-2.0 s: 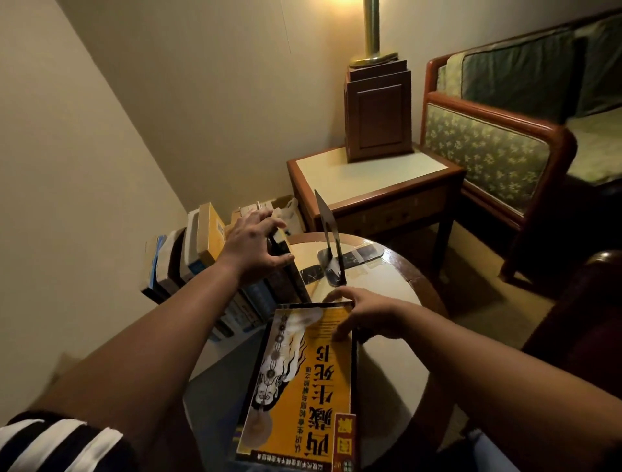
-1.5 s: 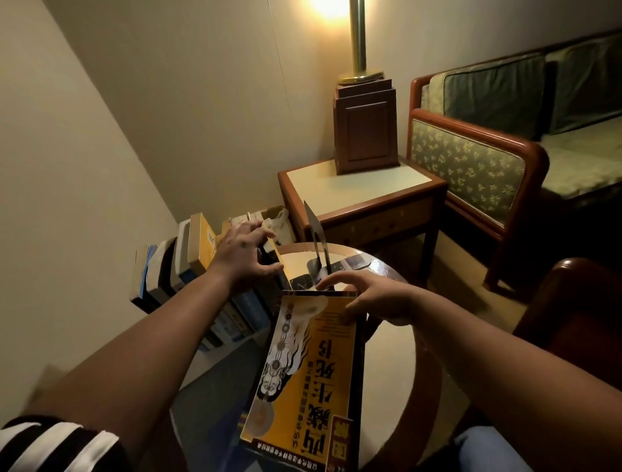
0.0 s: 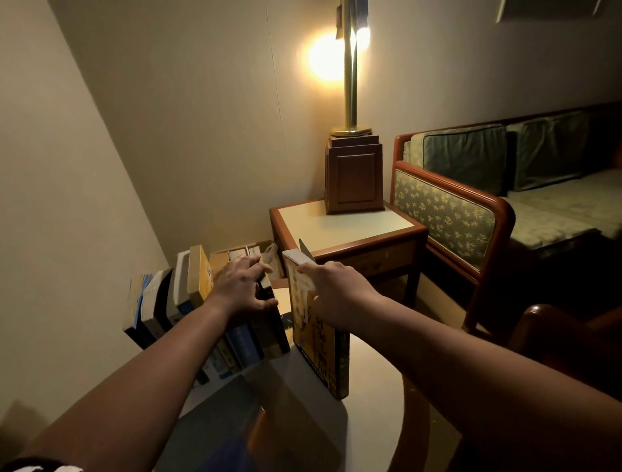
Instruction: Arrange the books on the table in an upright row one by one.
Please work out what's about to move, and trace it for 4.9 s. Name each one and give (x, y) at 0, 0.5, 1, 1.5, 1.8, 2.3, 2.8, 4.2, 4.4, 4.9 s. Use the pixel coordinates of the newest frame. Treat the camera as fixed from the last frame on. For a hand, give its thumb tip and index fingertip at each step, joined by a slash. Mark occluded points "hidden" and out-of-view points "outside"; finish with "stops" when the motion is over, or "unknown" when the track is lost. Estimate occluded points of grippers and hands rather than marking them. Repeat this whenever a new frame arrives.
yellow and black book with Chinese title: (317, 329) (288, 294) (274, 291) (276, 293) (273, 291) (276, 295) (280, 295) stops
thick gray book with blue and orange squares: (233, 443) (233, 443) (233, 443) (233, 443) (233, 443) (233, 443) (263, 416) (390, 408) (391, 404) (395, 403)
left hand: (276, 301)/(271, 270) (271, 298)/(263, 259) (284, 295)/(258, 238) (270, 293)/(267, 247) (279, 295)/(269, 245) (289, 292)/(277, 247) stops
right hand: (320, 293)/(298, 263) (290, 266)/(275, 238) (267, 249)/(271, 244) (290, 293)/(281, 291) (286, 306)/(278, 308) (291, 325)/(287, 316) (256, 395)/(249, 371) (375, 376)/(369, 335) (380, 375)/(366, 330) (383, 378)/(381, 334)

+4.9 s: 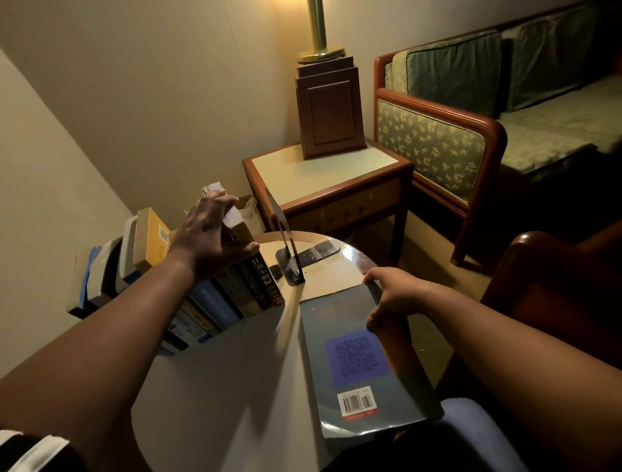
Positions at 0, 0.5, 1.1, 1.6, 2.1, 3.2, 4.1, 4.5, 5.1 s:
thick gray book with blue and orange squares: (363, 358) (371, 364) (355, 337) (363, 271) (323, 283) (344, 258) (240, 83) (230, 164) (257, 235)
left hand: (256, 245)/(236, 200) (256, 246)/(235, 200) (256, 245)/(235, 199) (256, 245)/(235, 198) (253, 246)/(233, 198) (253, 248)/(233, 198) (253, 246)/(222, 195) (252, 243)/(223, 195) (251, 244)/(226, 196)
right hand: (364, 323)/(362, 279) (392, 332)/(405, 299) (377, 270)/(378, 249) (363, 242)/(370, 224) (337, 262)/(302, 217) (339, 219)/(317, 198) (269, 58)/(262, 7) (248, 168)/(238, 137) (236, 201)/(236, 191)

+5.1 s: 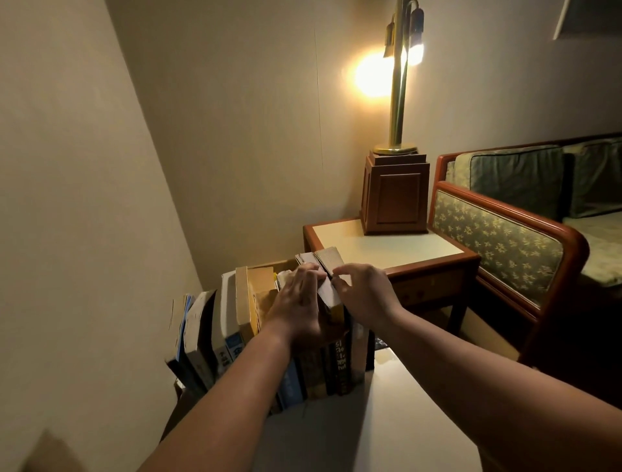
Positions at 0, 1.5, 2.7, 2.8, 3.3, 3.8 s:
left hand: (341, 322)/(324, 270) (342, 329)/(329, 276) (296, 398)/(319, 358) (295, 396)/(319, 358) (263, 413)/(296, 378) (266, 408)/(297, 380)
right hand: (334, 276)/(332, 266) (347, 369)/(355, 335) (336, 363)/(343, 340) (336, 359)/(341, 340) (323, 367)/(335, 337) (337, 362)/(340, 340)

